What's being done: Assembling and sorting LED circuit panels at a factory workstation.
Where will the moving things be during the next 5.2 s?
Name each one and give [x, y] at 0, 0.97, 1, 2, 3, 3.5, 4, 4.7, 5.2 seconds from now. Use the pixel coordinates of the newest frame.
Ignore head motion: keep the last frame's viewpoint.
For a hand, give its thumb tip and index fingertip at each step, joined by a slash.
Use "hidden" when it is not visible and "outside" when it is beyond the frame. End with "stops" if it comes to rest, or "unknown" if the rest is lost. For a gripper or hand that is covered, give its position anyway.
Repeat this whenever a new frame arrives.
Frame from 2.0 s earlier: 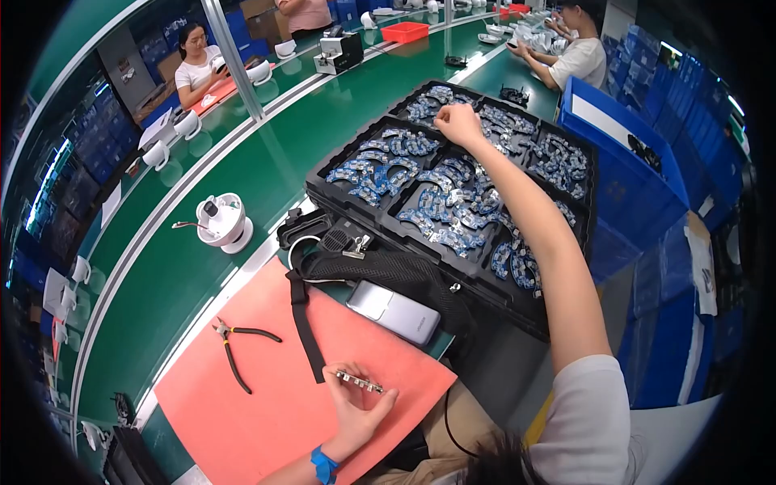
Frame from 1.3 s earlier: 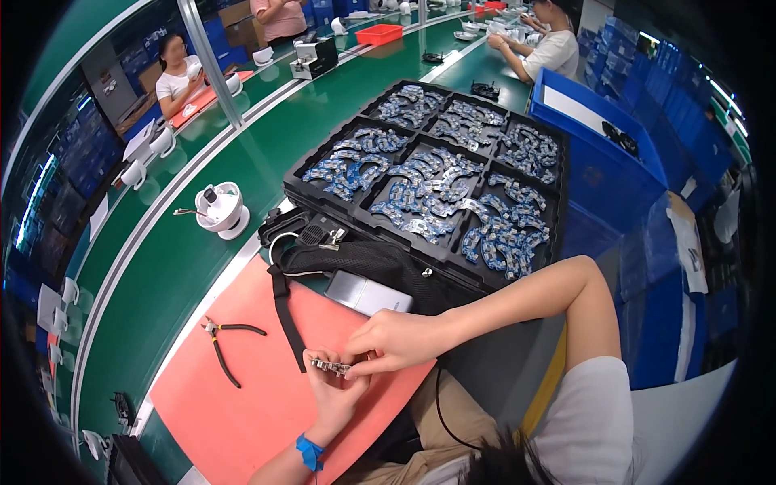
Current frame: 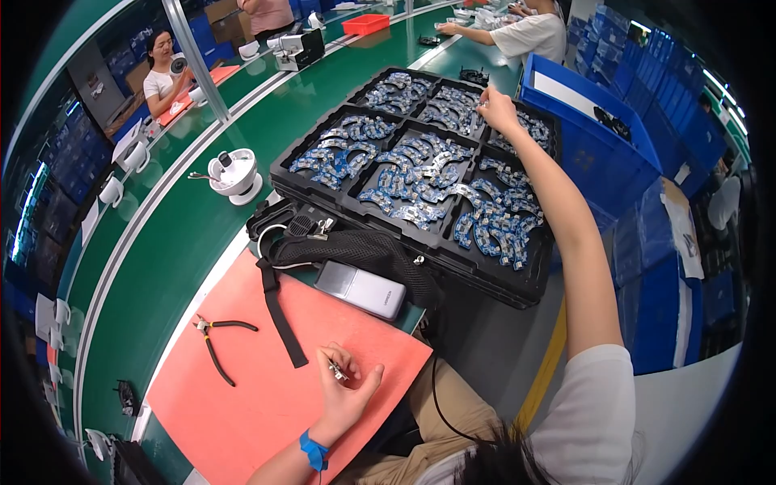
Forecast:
curved blue LED boards: [338, 372] [344, 374] [344, 373] [367, 372] [506, 122] [499, 118] [479, 117] [462, 120] hidden
curved blue LED boards: [480, 108] [468, 118] [468, 118] hidden hidden hidden hidden hidden hidden
left hand: [382, 367]/[341, 364] [384, 368]/[347, 364] [384, 368]/[348, 364] [365, 375]/[360, 362] [383, 374]/[351, 335] [383, 374]/[353, 337] [384, 375]/[355, 339] [389, 373]/[365, 341] [378, 361]/[366, 337]
right hand: [477, 107]/[483, 103] [470, 115]/[468, 114] [470, 114]/[468, 113] [377, 363]/[370, 356] [506, 115]/[506, 111] [497, 109]/[500, 105] [480, 112]/[471, 111] [470, 123]/[465, 120] [305, 236]/[290, 234]

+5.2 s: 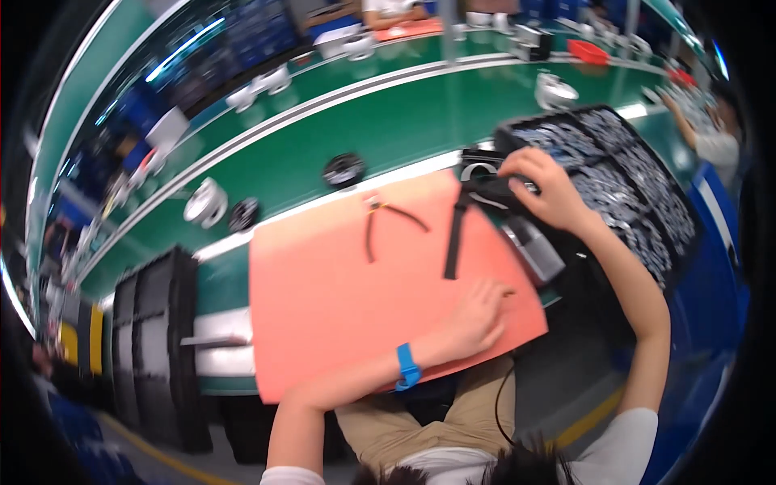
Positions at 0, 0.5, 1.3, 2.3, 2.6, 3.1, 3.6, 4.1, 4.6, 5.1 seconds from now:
empty black compartment tray: [150, 346] [150, 346] [146, 350] [113, 361] [81, 383] [77, 281] [348, 185] [605, 190] [611, 186] [605, 179]
left hand: [501, 318]/[509, 292] [228, 376]/[212, 366] [171, 418]/[159, 421] [158, 446]/[155, 439] [171, 480]/[159, 468] [195, 465]/outside [295, 423]/[287, 414] [475, 343]/[484, 326] [466, 344]/[473, 325] [469, 350]/[476, 329]
right hand: [517, 185]/[509, 177] [372, 301]/[361, 288] [378, 287]/[367, 281] [380, 291]/[370, 284] [376, 295]/[366, 287] [363, 305]/[343, 280] [466, 338]/[495, 279] [684, 282]/[687, 269] [693, 253]/[685, 251] [682, 247]/[678, 257]

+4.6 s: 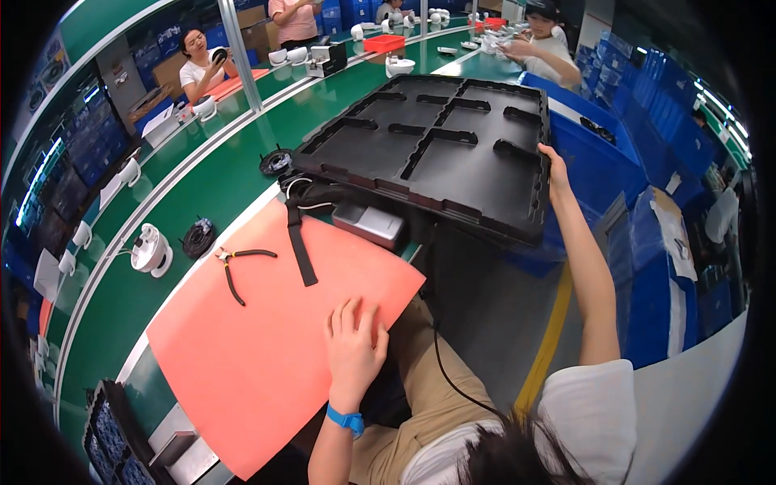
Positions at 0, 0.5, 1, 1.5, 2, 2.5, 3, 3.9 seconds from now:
black and yellow wire cutters: [235, 264] [235, 264] [235, 264] [235, 264] [235, 264] [235, 264] [226, 280] [234, 282]
white camera housing: [150, 251] [150, 251] [150, 251] [150, 251] [150, 251] [150, 251] [150, 251] [197, 222]
left hand: [379, 326]/[373, 307] [384, 329]/[377, 309] [394, 335]/[381, 303] unknown
right hand: [539, 144]/[531, 148] [529, 147]/[531, 157] [532, 150]/[541, 148] [539, 138]/[542, 134] [465, 211]/[471, 197] [358, 240]/[349, 218] [250, 313]/[236, 274] [199, 236]/[199, 231]

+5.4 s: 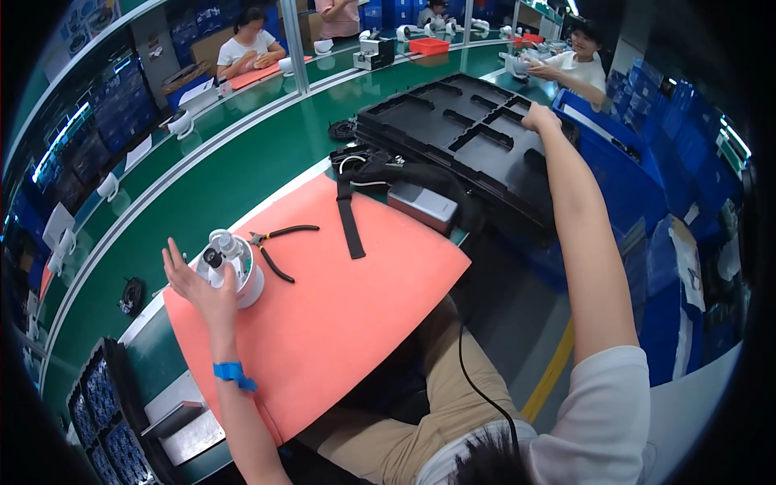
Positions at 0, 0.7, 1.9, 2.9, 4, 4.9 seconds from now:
white camera housing: [230, 269] [241, 252] [232, 257] [228, 250] [242, 247] [251, 254]
white camera housing: [518, 65] [518, 65] [423, 63] [278, 189] stops
left hand: [223, 267]/[171, 240] [214, 277]/[161, 252] [223, 273]/[179, 251] [227, 278]/[193, 244] [225, 279]/[205, 246] [217, 286]/[196, 254]
right hand: [528, 121]/[533, 110] [545, 118]/[551, 88] [446, 90]/[452, 52] [299, 211]/[296, 170] [299, 212]/[294, 173] [291, 219]/[289, 176]

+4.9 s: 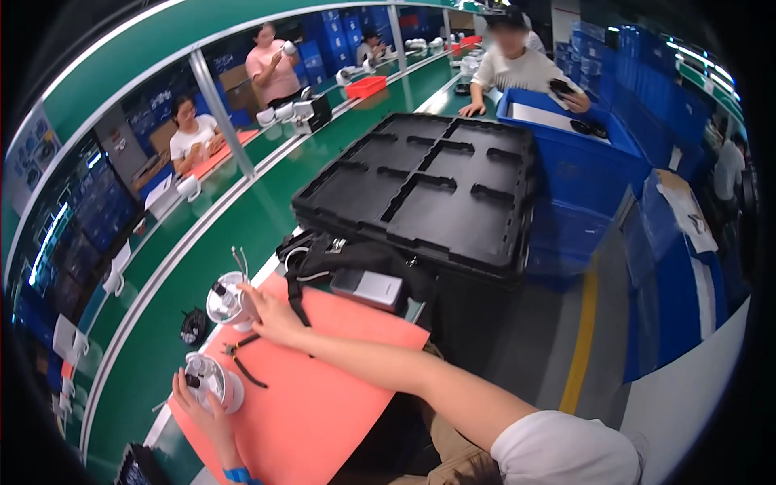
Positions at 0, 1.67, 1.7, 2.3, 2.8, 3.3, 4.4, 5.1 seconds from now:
black and yellow wire cutters: [240, 356] [240, 356] [240, 356] [240, 356] [240, 356] [240, 350] [234, 383] [207, 393]
left hand: [206, 396]/[181, 372] [184, 395]/[187, 389] [183, 395]/[185, 391] [197, 401]/[194, 402] [189, 399]/[196, 411] [180, 391]/[191, 399] [188, 398]/[195, 397] [186, 399]/[196, 401]
right hand: [258, 320]/[243, 283] [246, 320]/[239, 283] [246, 320]/[239, 283] [247, 319]/[240, 284] [245, 321]/[241, 284] [249, 334]/[246, 314] [264, 382]/[253, 361] [225, 378]/[218, 371]

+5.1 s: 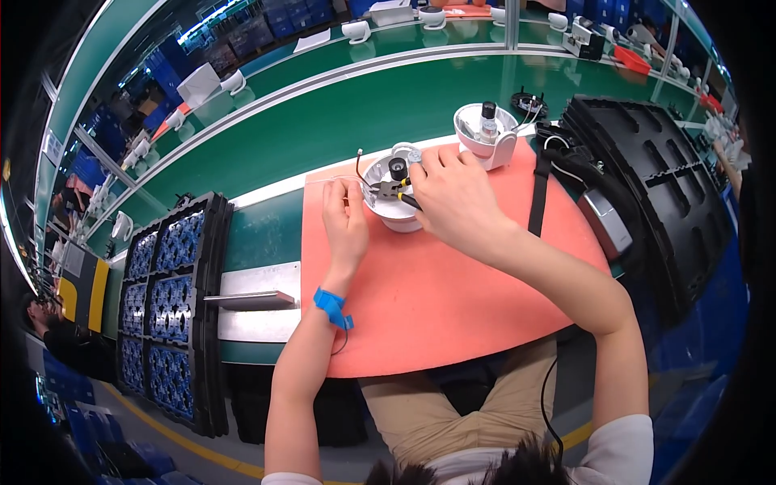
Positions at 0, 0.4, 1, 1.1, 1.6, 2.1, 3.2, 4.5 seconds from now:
black and yellow wire cutters: [399, 193] [400, 195] [484, 121] [504, 97] [494, 146] [539, 223] [550, 200] [524, 244]
white camera housing: [486, 135] [486, 135] [486, 135] [486, 135] [483, 135] [503, 189] [502, 218] [503, 211]
left hand: [352, 184]/[359, 193] [353, 184]/[359, 192] [328, 185]/[342, 198] [327, 181]/[344, 189] [348, 188]/[351, 204] [372, 198]/[365, 191] [498, 185]/[509, 178] [427, 208]/[429, 221]
right hand: [429, 193]/[430, 180] [428, 197]/[430, 183] [492, 144]/[503, 132] [509, 116]/[519, 105] [507, 158]/[508, 138] [549, 229]/[538, 213] [582, 208]/[580, 201] [537, 253]/[535, 226]

